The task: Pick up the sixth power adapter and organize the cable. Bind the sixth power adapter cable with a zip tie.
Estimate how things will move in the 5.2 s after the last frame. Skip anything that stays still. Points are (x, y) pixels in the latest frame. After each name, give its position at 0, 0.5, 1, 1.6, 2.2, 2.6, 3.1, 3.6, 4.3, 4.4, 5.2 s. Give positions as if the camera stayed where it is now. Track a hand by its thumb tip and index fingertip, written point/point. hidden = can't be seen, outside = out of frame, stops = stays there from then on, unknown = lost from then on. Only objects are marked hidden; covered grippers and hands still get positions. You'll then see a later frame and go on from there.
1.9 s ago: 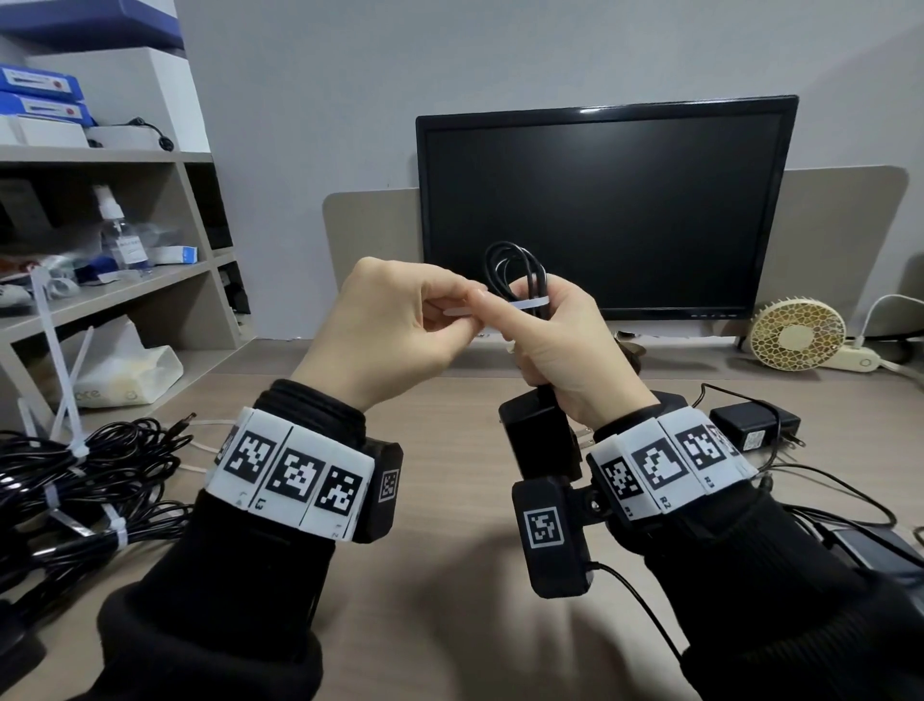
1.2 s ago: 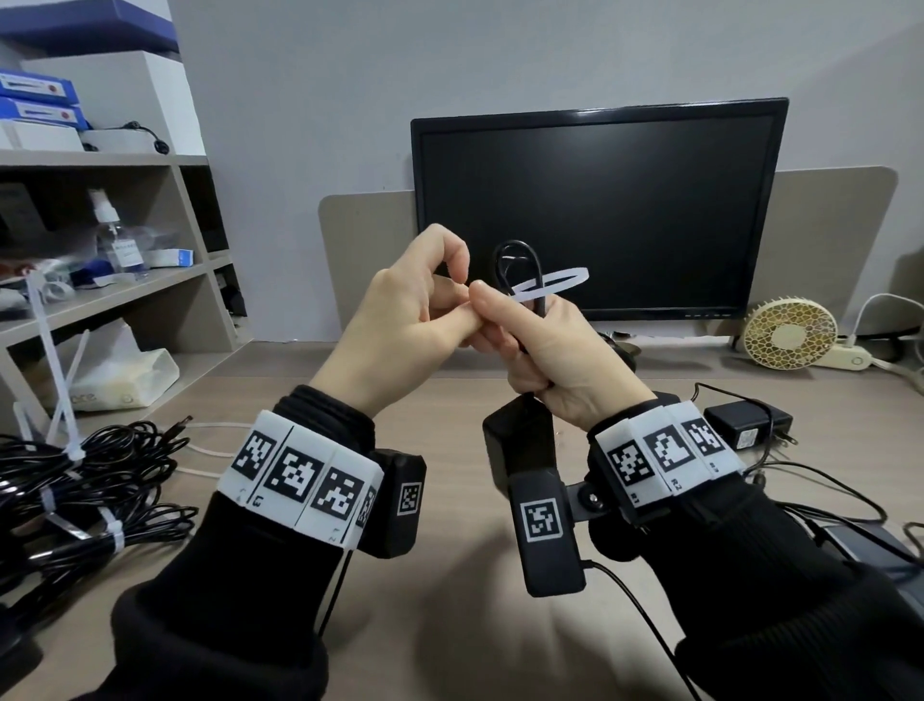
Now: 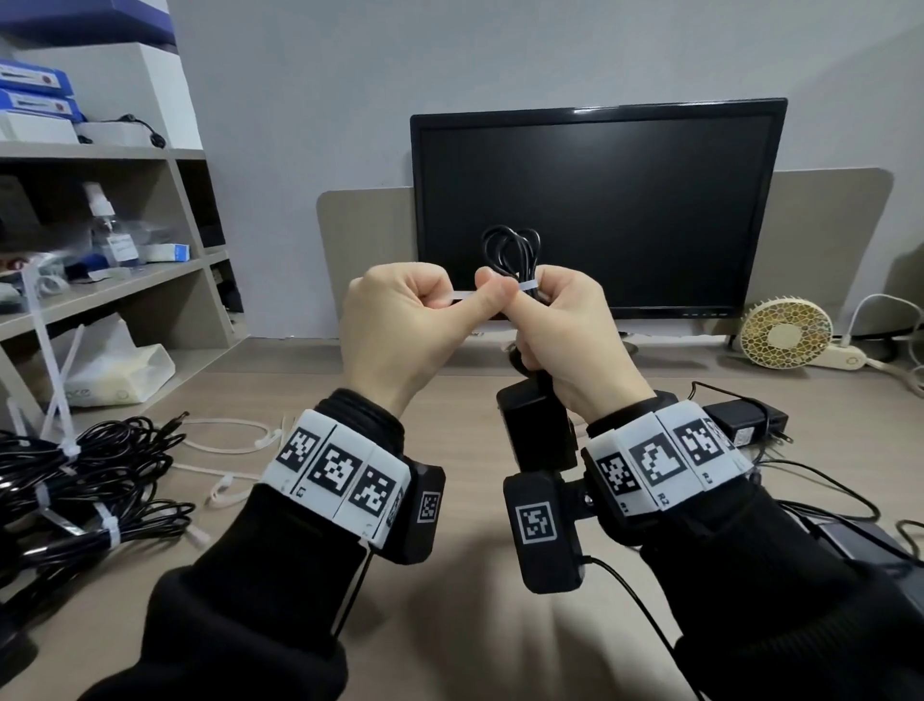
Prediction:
black power adapter with cable: (536, 422) (467, 428) (177, 466) outside outside hidden hidden hidden hidden hidden hidden
white zip tie: (523, 286) (395, 284) (228, 282) (172, 518) hidden hidden hidden hidden hidden hidden hidden
black power adapter with cable: hidden hidden hidden hidden hidden (675, 425) (663, 416) (574, 307) (533, 255) (538, 273) (520, 399)
left hand: (513, 280)/(417, 326) (440, 372)/(344, 258) (228, 504)/(202, 432) outside (429, 455)/(405, 447) (657, 432)/(637, 429) (660, 444)/(647, 374) (571, 360)/(567, 263) (453, 364)/(452, 377) (434, 342)/(443, 352) (477, 333)/(472, 311)
right hand: (480, 270)/(520, 314) (433, 239)/(465, 278) (269, 307)/(258, 313) (158, 557)/(175, 567) (454, 410)/(453, 418) (707, 367)/(710, 379) (690, 327)/(687, 331) (574, 296)/(574, 291) (548, 244)/(545, 248) (547, 269)/(548, 274) (491, 319)/(458, 324)

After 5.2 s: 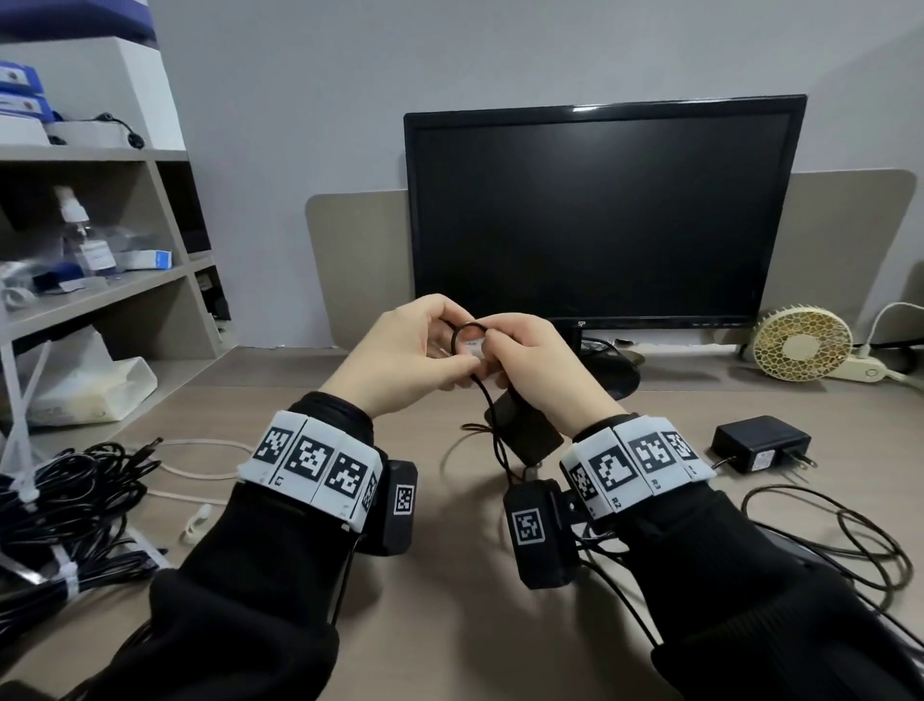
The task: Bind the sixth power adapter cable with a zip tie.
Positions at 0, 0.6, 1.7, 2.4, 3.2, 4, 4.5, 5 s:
black power adapter with cable: (523, 425) (520, 409) (590, 395) (529, 432) (570, 389) (558, 404) (547, 423) (517, 433)
left hand: (476, 352)/(470, 328) (508, 336)/(503, 335) (461, 334)/(444, 359) (449, 298)/(451, 299) (561, 378)/(536, 361) (485, 294)/(491, 322) (470, 287)/(451, 280) (488, 283)/(469, 267)
right hand: (490, 336)/(455, 342) (520, 301)/(500, 312) (588, 263)/(565, 275) (450, 318)/(445, 347) (563, 241)/(555, 263) (570, 239)/(558, 266) (447, 324)/(469, 323) (460, 295)/(451, 338)

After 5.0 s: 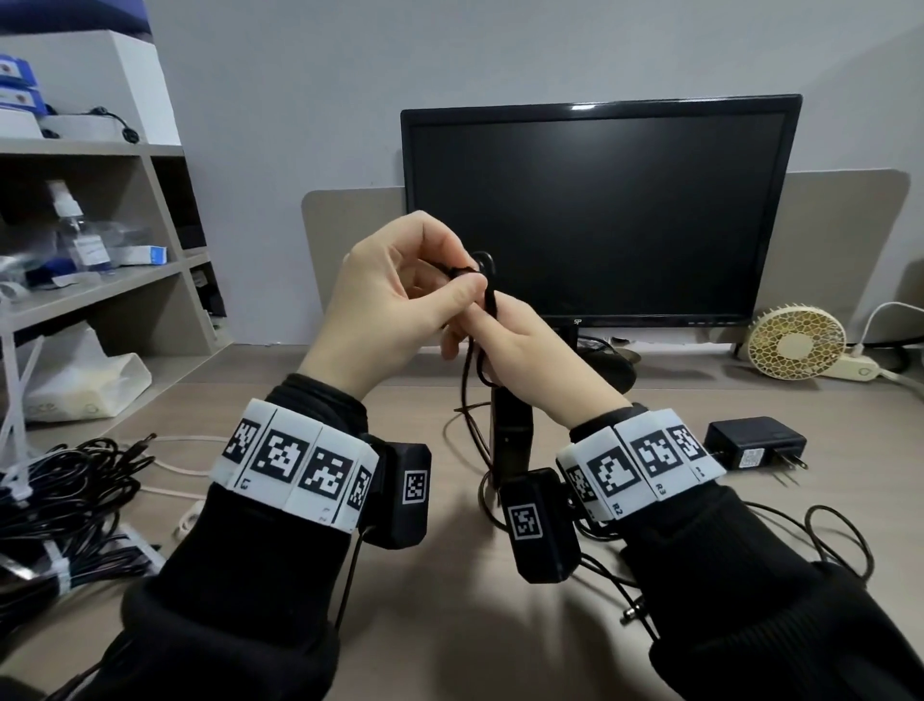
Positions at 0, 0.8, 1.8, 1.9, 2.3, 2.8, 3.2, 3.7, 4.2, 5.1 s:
black power adapter with cable: (511, 429) (530, 405) (537, 429) (530, 431) (528, 436) (536, 432) (515, 440) (525, 433) (514, 438) (533, 434)
bunch of loose white zip ties: (180, 470) (180, 470) (180, 470) (180, 470) (180, 470) (180, 470) (180, 470) hidden hidden (423, 478)
left hand: (483, 279)/(464, 263) (511, 369)/(514, 383) (462, 261)/(466, 300) (464, 262)/(467, 299) (474, 254)/(499, 279) (499, 300)/(498, 288) (462, 286)/(466, 297) (318, 406)/(308, 417) (296, 500)/(281, 487) (397, 468)/(386, 459)
right hand: (455, 291)/(446, 334) (565, 249)/(554, 269) (440, 319)/(459, 333) (431, 322)/(449, 340) (431, 341)/(436, 357) (453, 329)/(472, 369) (428, 308)/(468, 358) (459, 272)/(491, 327) (439, 278)/(478, 326) (461, 285)/(484, 336)

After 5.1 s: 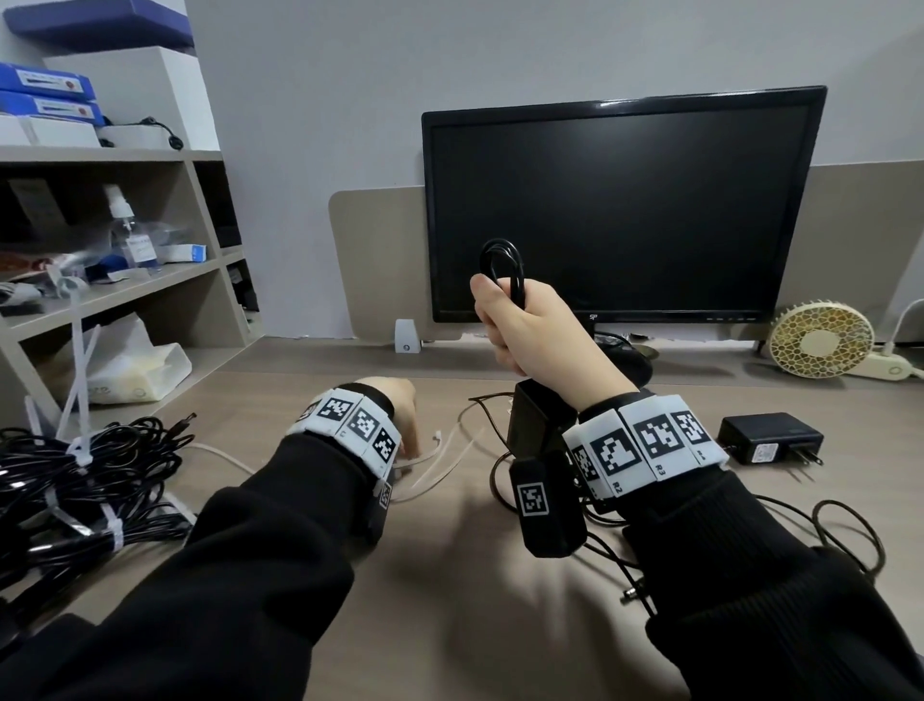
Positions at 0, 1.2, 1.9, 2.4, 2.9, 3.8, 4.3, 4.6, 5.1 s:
black power adapter with cable: (539, 419) (512, 432) (524, 424) (510, 435) (537, 426) (503, 442) (512, 431) (521, 428) (531, 421)
white zip tie: (411, 460) (444, 323) (457, 282) (564, 299) (557, 281) (501, 281) (470, 282) (465, 289) (485, 285)
bunch of loose white zip ties: (437, 463) (424, 447) stops
left hand: (413, 453)/(404, 444) (444, 287)/(443, 296) (437, 282)/(438, 301) (448, 315)/(452, 335) (450, 294)/(469, 294) (487, 275)/(435, 327) (457, 300)/(422, 321) (427, 293)/(406, 303) (453, 279)/(461, 236)
right hand: (473, 277)/(494, 325) (457, 283)/(471, 310) (475, 280)/(496, 294) (438, 294)/(462, 290) (492, 270)/(490, 307) (471, 288)/(495, 313) (497, 252)/(487, 284) (486, 254)/(496, 287) (504, 266)/(514, 288)

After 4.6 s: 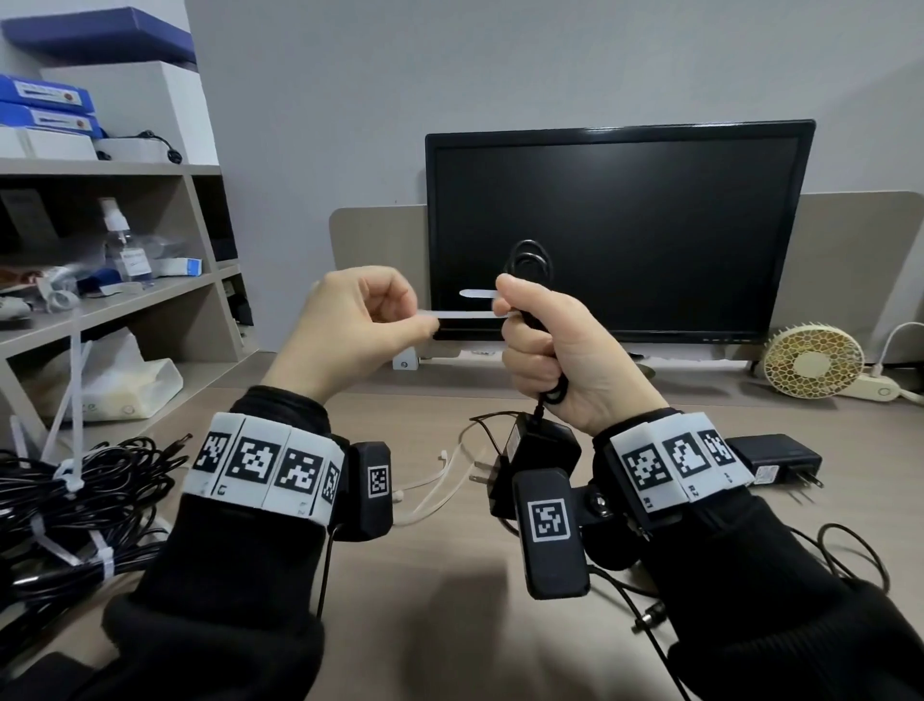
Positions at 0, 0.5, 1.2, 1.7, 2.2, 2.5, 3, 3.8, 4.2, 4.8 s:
black power adapter with cable: (534, 454) (543, 446) (556, 440) (557, 442) (563, 441) (565, 442) (529, 477) (567, 442) (593, 434) (469, 444)
white zip tie: (476, 312) (497, 309) (502, 305) (502, 307) (505, 307) (547, 307) (566, 306) (551, 309) (545, 294) (375, 273)
left hand: (437, 316)/(417, 325) (465, 302)/(474, 260) (485, 309)/(460, 271) (487, 309)/(462, 270) (493, 313)/(467, 275) (506, 317)/(486, 291) (523, 315)/(488, 272) (507, 328)/(520, 339) (516, 294)/(442, 341) (417, 392)/(278, 251)
right hand: (499, 278)/(510, 312) (515, 289)/(527, 313) (516, 292)/(516, 314) (514, 299)/(518, 319) (516, 298)/(523, 318) (503, 301)/(514, 317) (514, 286)/(466, 303) (500, 305)/(534, 331) (517, 276)/(535, 326) (420, 255)/(437, 282)

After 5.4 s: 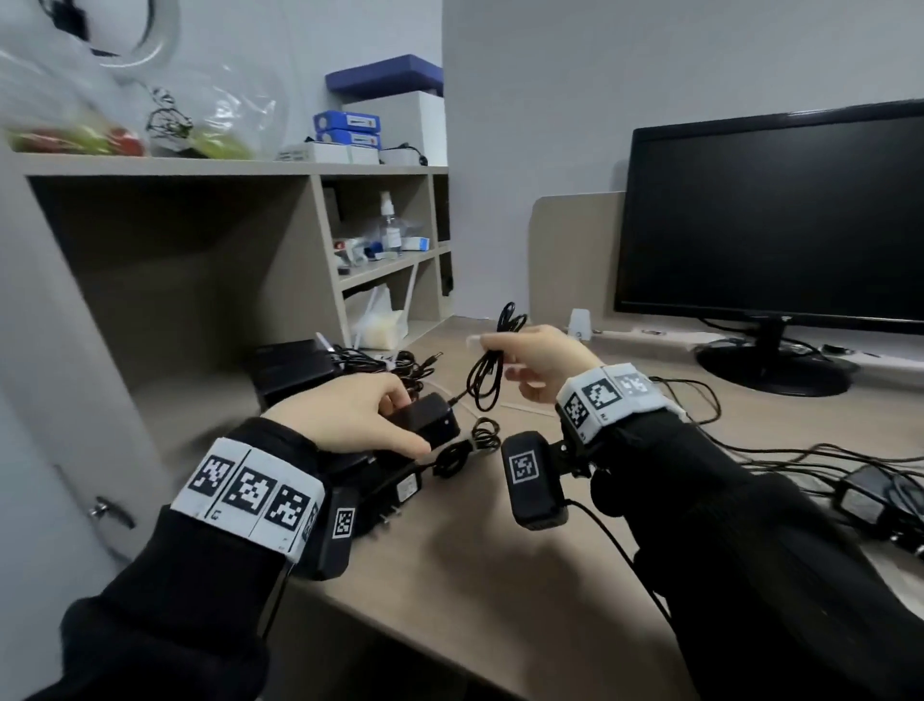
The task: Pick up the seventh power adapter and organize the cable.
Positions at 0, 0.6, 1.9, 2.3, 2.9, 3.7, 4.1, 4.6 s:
black power adapter with cable: (424, 422) (388, 438) hidden hidden hidden hidden hidden hidden
white zip tie: (481, 341) (450, 400) hidden hidden hidden hidden hidden hidden
black power adapter with cable: (875, 500) (875, 500) (847, 401) (746, 360) (759, 368) (835, 358) (780, 372) (788, 351)
left hand: (437, 453)/(415, 419) (410, 461)/(380, 412) (802, 344)/(803, 354) (718, 301)/(708, 297) (732, 269)/(726, 269) (698, 317)/(679, 336) (716, 259)/(727, 276) (743, 257)/(754, 271)
right hand: (478, 342)/(490, 353) (474, 383)/(488, 386) (802, 331)/(776, 329) (723, 310)/(700, 298) (685, 320)/(683, 323) (791, 279)/(758, 285) (700, 309)/(698, 328) (739, 279)/(727, 304)

